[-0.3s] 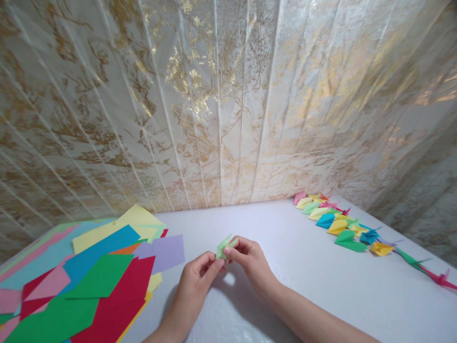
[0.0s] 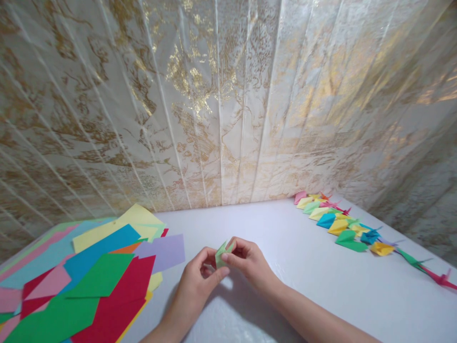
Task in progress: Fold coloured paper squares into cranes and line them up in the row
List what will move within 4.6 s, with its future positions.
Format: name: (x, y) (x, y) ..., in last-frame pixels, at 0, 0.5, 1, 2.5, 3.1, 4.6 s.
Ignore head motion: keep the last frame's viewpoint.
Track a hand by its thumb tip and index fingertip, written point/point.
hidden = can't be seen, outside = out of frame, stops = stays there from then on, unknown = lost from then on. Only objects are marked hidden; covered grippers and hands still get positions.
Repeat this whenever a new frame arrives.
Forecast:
light green paper crane: (224, 253) (222, 260) (222, 262) (227, 250) (236, 243) (227, 262)
left hand: (228, 264)/(223, 263) (219, 255)/(219, 261) (217, 253)/(215, 261) (227, 259)/(221, 275) (233, 271)/(230, 273) (225, 259)/(220, 274)
right hand: (220, 256)/(229, 261) (218, 261)/(225, 270) (219, 255)/(226, 267) (224, 250)/(229, 259) (236, 234)/(238, 244) (239, 227)/(240, 238)

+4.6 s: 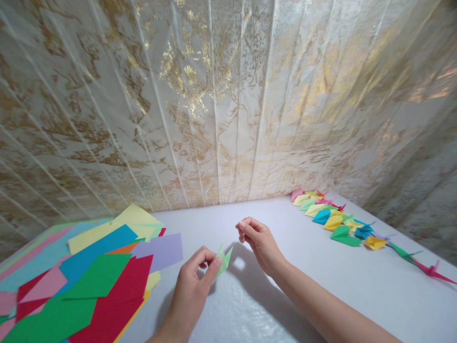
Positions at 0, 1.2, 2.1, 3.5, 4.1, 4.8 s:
light green paper crane: (224, 259) (216, 252) (222, 250) (217, 254) (218, 255) (224, 252)
left hand: (221, 257)/(217, 271) (222, 255)/(217, 269) (224, 261)/(217, 274) (219, 251)/(216, 262) stops
right hand: (235, 224)/(237, 236) (219, 250)/(224, 256) (219, 247)/(225, 253) (218, 254)/(213, 258) (220, 253)/(213, 256) (219, 251)/(222, 257)

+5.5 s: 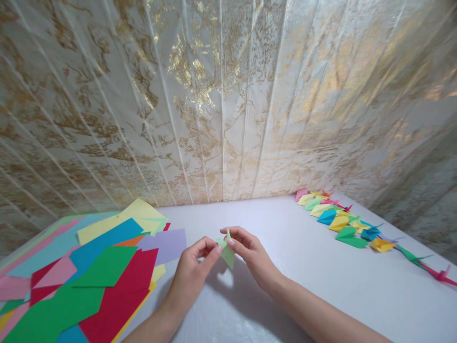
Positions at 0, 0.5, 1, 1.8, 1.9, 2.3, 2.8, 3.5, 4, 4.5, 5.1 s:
light green paper crane: (226, 252) (222, 250) (225, 247) (221, 242) (221, 242) (222, 243) (225, 248) (223, 254) (222, 256) (224, 248) (220, 256)
left hand: (223, 246)/(218, 259) (217, 243)/(209, 259) (226, 250)/(218, 258) (222, 247)/(217, 251) (223, 247)/(218, 250) (225, 248)/(216, 252) (224, 251)/(213, 246) (230, 261)/(228, 269) (231, 259)/(227, 275) (227, 253)/(227, 268) (228, 254)/(224, 271)
right hand: (226, 240)/(222, 236) (224, 251)/(226, 252) (224, 252)/(232, 239) (223, 246)/(226, 248) (223, 246)/(227, 249) (222, 247)/(230, 249) (220, 253)/(225, 253) (228, 238)/(226, 257) (221, 253)/(227, 256) (227, 240)/(232, 237) (219, 257)/(221, 262)

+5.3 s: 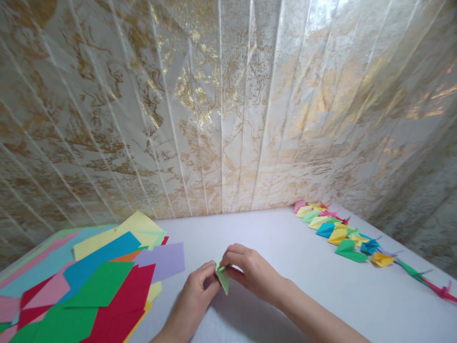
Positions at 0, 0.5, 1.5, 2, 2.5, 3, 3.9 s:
light green paper crane: (222, 276) (343, 281) outside hidden hidden hidden hidden
orange paper square: (128, 257) (128, 257) (128, 257) (128, 257) (128, 257) (121, 246) (108, 225)
left hand: (226, 273)/(223, 287) (227, 276)/(227, 278) (230, 278)/(227, 278) (227, 289)/(234, 293) (129, 237)/(129, 232) unknown
right hand: (219, 270)/(219, 276) (344, 271)/(344, 284) outside (270, 254)/(261, 257) (225, 271)/(213, 266) (223, 275)/(211, 278) (223, 275)/(210, 279)

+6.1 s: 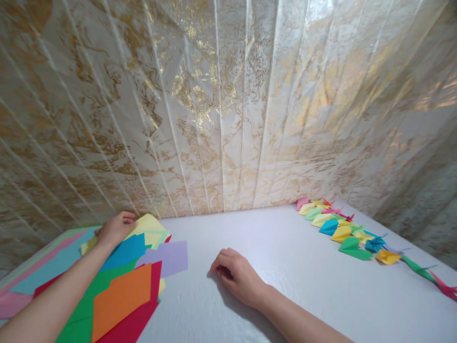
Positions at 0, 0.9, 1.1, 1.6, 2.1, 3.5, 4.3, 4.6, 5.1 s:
pale yellow paper square: (149, 227) (231, 279) (230, 275) (228, 274) (226, 274) (226, 270) (222, 269) (227, 268) (230, 273)
left hand: (142, 221)/(139, 216) (222, 309)/(237, 289) (226, 312)/(235, 287) (217, 307)/(232, 288) (222, 309)/(230, 287) (233, 341)/(232, 290) (239, 320)/(231, 293) (229, 294)/(231, 284) (222, 283)/(226, 293)
right hand: (224, 273)/(212, 278) (247, 301)/(240, 303) (238, 277)/(235, 278) (232, 260)/(228, 261) (226, 258)/(225, 258) (235, 283)/(225, 269) (246, 303)/(234, 280) (248, 302)/(240, 282) (237, 290)/(232, 285)

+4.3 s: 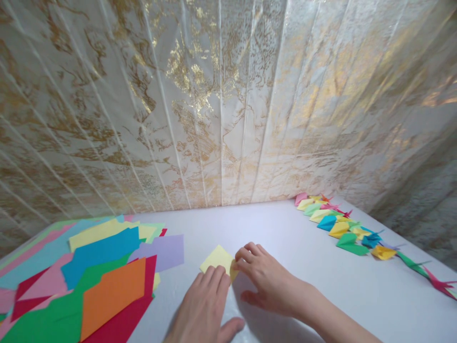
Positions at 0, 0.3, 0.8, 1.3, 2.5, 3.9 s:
pale yellow paper square: (218, 264) (224, 263) (227, 268) (228, 279) (226, 277) (229, 272)
left hand: (235, 315)/(228, 288) (226, 289)/(227, 279) (219, 279)/(223, 289) (213, 333)/(221, 300) (196, 315)/(223, 295) (217, 339)/(222, 297)
right hand: (243, 299)/(232, 275) (246, 298)/(237, 278) (234, 285)/(229, 280) (228, 277)/(227, 276) (228, 267)/(224, 269) (251, 276)/(227, 253)

